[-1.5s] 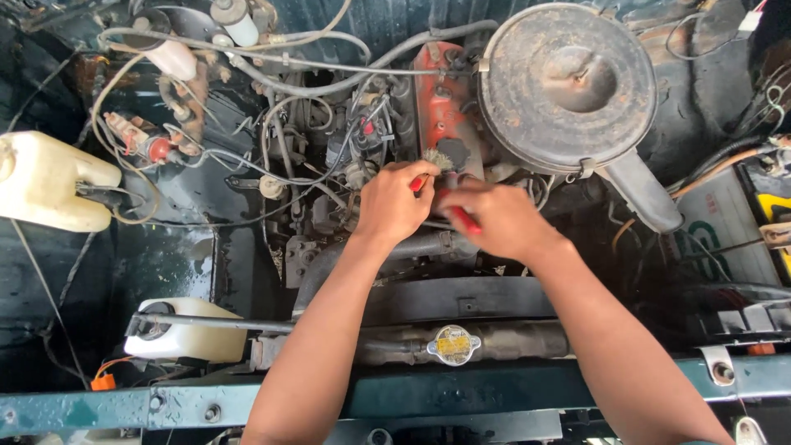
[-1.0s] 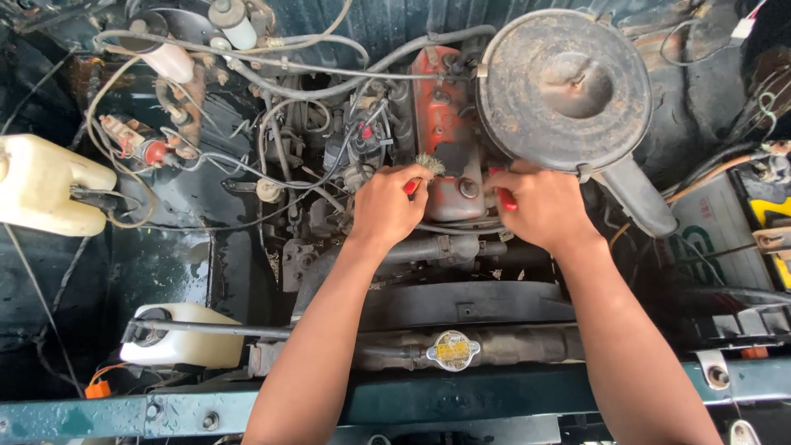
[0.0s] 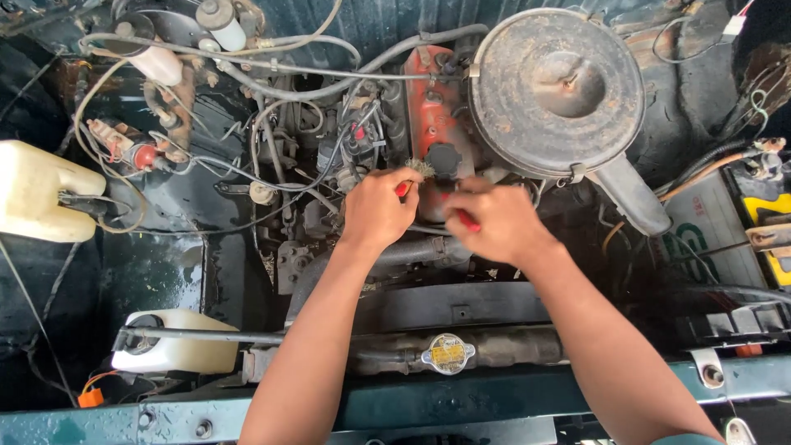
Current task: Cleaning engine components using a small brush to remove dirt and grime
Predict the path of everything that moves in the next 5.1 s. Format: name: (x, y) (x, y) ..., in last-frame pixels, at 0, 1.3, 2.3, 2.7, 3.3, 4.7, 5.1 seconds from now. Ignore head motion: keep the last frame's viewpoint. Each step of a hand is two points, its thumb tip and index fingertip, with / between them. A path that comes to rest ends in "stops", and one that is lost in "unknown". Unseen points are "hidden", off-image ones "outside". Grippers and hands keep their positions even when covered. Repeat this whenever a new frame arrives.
small red-handled scrubbing brush: (461, 213) (480, 203) (469, 209) (444, 222) (442, 232) (479, 203) (478, 201)
right hand: (452, 218)/(446, 214) (470, 207)/(465, 202) (461, 210)/(461, 208) (437, 223)/(440, 212) (420, 240)/(429, 228) (472, 207)/(456, 205) (473, 206)/(458, 201)

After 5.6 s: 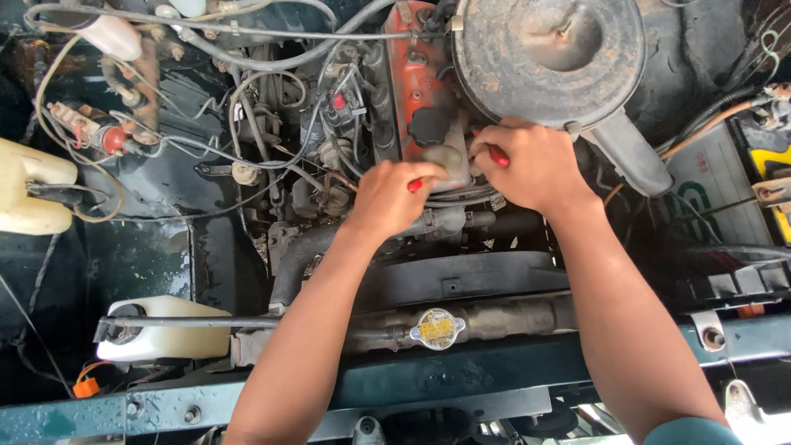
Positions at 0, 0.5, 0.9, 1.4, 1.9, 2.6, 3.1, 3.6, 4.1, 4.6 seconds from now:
red-handled brush with pale frayed bristles: (426, 177) (387, 163) (424, 183) (392, 158) (399, 163) (402, 163) stops
small red-handled scrubbing brush: (491, 148) (491, 155) (484, 158) (472, 174) (476, 170) (491, 158) (505, 145) (523, 135) (507, 143) (503, 144)
left hand: (429, 183)/(444, 180) (389, 172)/(400, 166) (430, 191)/(436, 193) (391, 170)/(400, 172) (398, 172)/(407, 171) (393, 175)/(401, 172) (394, 179)/(405, 174) (393, 182)/(403, 178) stops
right hand: (482, 154)/(477, 149) (479, 156)/(471, 152) (472, 162)/(465, 157) (459, 180)/(439, 183) (461, 179)/(447, 187) (477, 164)/(470, 182) (494, 141)/(518, 166) (514, 135)/(528, 155) (499, 153)/(510, 171) (498, 146)/(516, 169)

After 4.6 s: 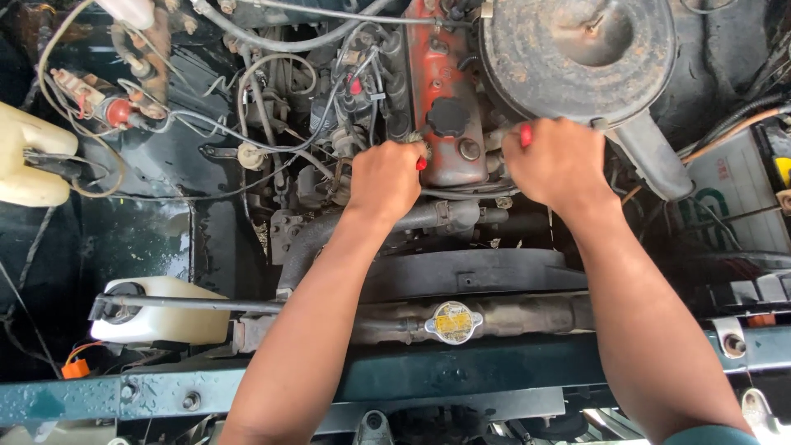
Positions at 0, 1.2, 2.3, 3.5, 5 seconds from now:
red-handled brush with pale frayed bristles: (420, 157) (417, 133) (407, 139) (422, 142) (405, 135)
small red-handled scrubbing brush: (523, 140) (501, 137) (443, 190) (453, 187) (440, 190)
left hand: (405, 173)/(414, 173) (418, 142)/(425, 128) (409, 147)/(415, 138) (425, 151)/(433, 142) (409, 142)/(413, 134)
right hand: (518, 141)/(535, 166) (491, 130)/(484, 134) (436, 202)/(440, 189) (448, 186)/(448, 185) (430, 194)/(428, 192)

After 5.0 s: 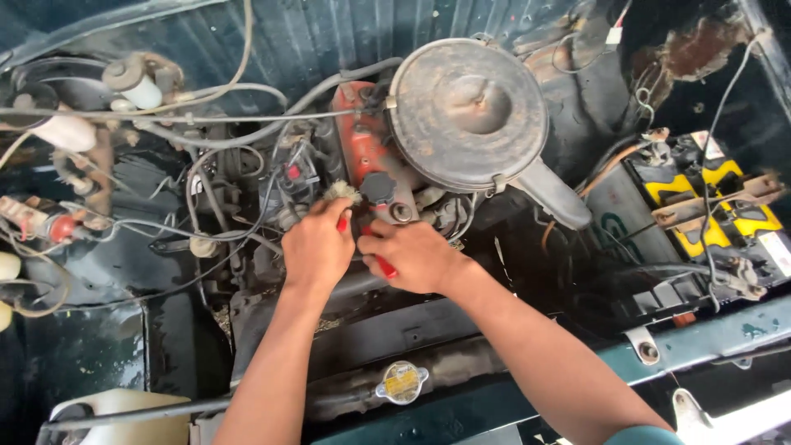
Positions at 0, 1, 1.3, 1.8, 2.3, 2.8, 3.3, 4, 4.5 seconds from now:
red-handled brush with pale frayed bristles: (342, 210) (352, 215) (354, 215) (349, 215) (354, 216) (360, 212) (372, 202) (358, 207) (352, 205)
small red-handled scrubbing brush: (379, 255) (397, 244) (383, 247) (387, 245) (382, 253) (403, 241) (399, 246) (395, 242) (385, 249)
left hand: (346, 216)/(349, 207) (356, 222)/(360, 213) (356, 222)/(361, 214) (354, 222)/(356, 213) (359, 222)/(362, 212) (362, 225)/(364, 214) (369, 226)/(376, 199) (358, 223)/(364, 204) (355, 210)/(363, 201)
right hand: (371, 260)/(370, 258) (396, 243)/(401, 248) (376, 247)/(378, 248) (380, 244)/(383, 249) (375, 256)/(379, 253) (400, 247)/(398, 244) (394, 250)/(397, 245) (385, 253)/(386, 244) (369, 252)/(377, 250)

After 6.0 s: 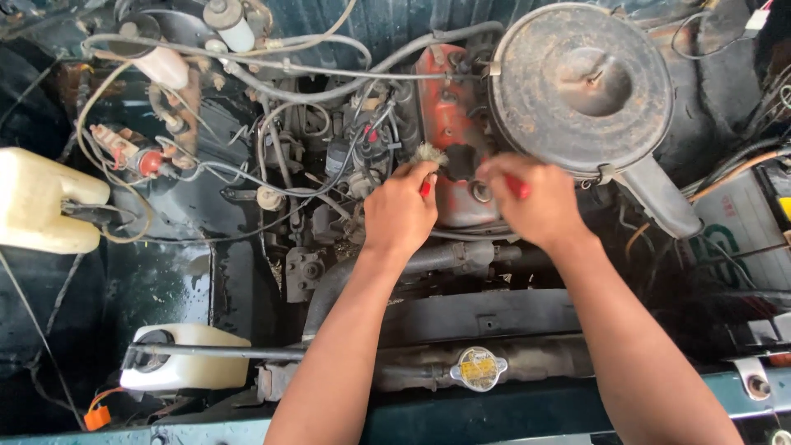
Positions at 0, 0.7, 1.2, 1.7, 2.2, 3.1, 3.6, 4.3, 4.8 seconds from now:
red-handled brush with pale frayed bristles: (428, 174) (424, 173) (418, 167) (406, 156) (398, 150) (381, 146) stops
small red-handled scrubbing brush: (509, 182) (514, 174) (515, 176) (469, 195) (452, 198) hidden hidden hidden (424, 193)
left hand: (430, 181)/(436, 172) (425, 181)/(428, 171) (424, 173)/(428, 165) (413, 163)/(417, 153) (407, 154)/(408, 142) (392, 149)/(392, 135) stops
right hand: (490, 178)/(484, 175) (497, 168)/(486, 165) (494, 176)/(481, 183) (461, 198)/(441, 178) (444, 203)/(432, 195) (403, 181)/(416, 188) (413, 179)/(417, 185) (415, 183)/(420, 184) (425, 203)/(434, 212)

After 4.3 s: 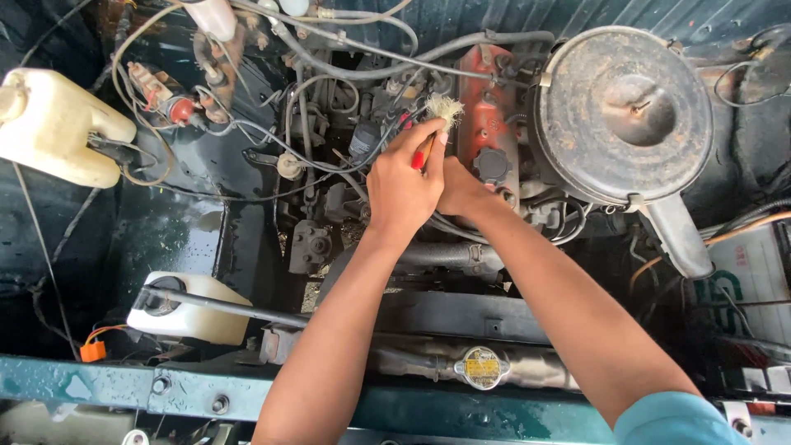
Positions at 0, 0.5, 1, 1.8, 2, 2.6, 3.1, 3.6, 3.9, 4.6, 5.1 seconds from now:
red-handled brush with pale frayed bristles: (430, 136) (429, 135) (431, 139) (439, 144) (442, 144) (444, 152) (453, 174) (451, 169) (454, 172) (449, 177) (464, 185)
small red-handled scrubbing brush: hidden (452, 189) (447, 194) (464, 211) (473, 208) (495, 195) (511, 235) (506, 233) (491, 241) (505, 234) (523, 219)
left hand: (441, 140)/(445, 124) (439, 137)/(443, 124) (441, 141)/(445, 128) (451, 146)/(453, 135) (454, 147)/(456, 136) (455, 160)/(460, 149) (460, 181)/(464, 179) (463, 179)/(465, 175) (463, 181)/(466, 176) (454, 187)/(460, 182) (465, 195)/(470, 188)
right hand: (442, 178)/(445, 180) (452, 200)/(458, 210) (447, 207)/(454, 211) (462, 220)/(444, 223) (479, 215)/(457, 224) (501, 204)/(475, 199) (497, 239)/(492, 233) (489, 233)/(485, 232) (499, 243)/(478, 232) (480, 231)/(496, 238) (513, 223)/(495, 213)

